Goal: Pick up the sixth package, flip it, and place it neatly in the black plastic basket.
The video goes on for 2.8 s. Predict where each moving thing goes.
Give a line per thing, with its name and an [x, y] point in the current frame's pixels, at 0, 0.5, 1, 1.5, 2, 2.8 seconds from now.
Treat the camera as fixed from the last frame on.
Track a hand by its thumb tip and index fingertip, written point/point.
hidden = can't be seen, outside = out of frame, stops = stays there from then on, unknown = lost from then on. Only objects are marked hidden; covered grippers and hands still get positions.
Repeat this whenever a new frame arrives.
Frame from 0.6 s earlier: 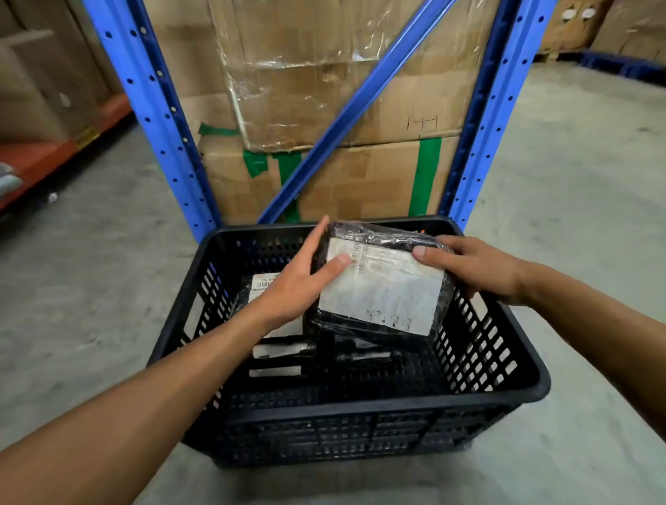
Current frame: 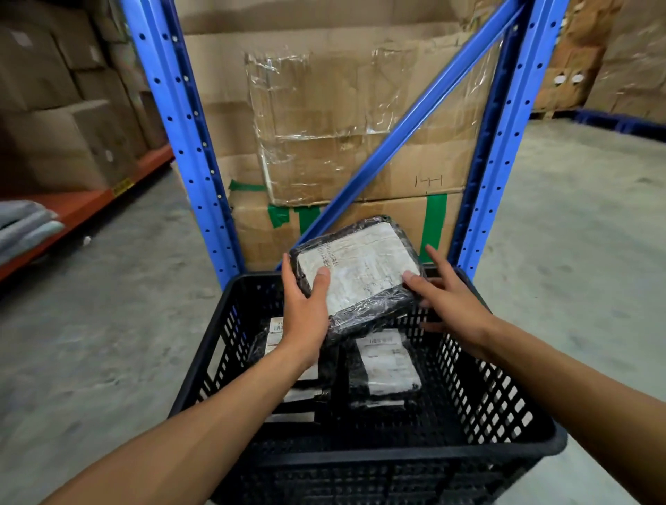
black plastic-wrapped package with white label: [357, 273] [362, 281] [370, 326] [380, 303] [392, 296] [383, 343]
left hand: [325, 265]/[288, 246] [344, 282]/[295, 253] [351, 303]/[350, 242] [360, 273]/[333, 225] [367, 294]/[335, 256] [360, 336]/[334, 309]
right hand: [404, 270]/[421, 242] [409, 283]/[410, 261] [400, 305]/[389, 269] [404, 289]/[402, 252] [416, 291]/[431, 268] [397, 338]/[395, 337]

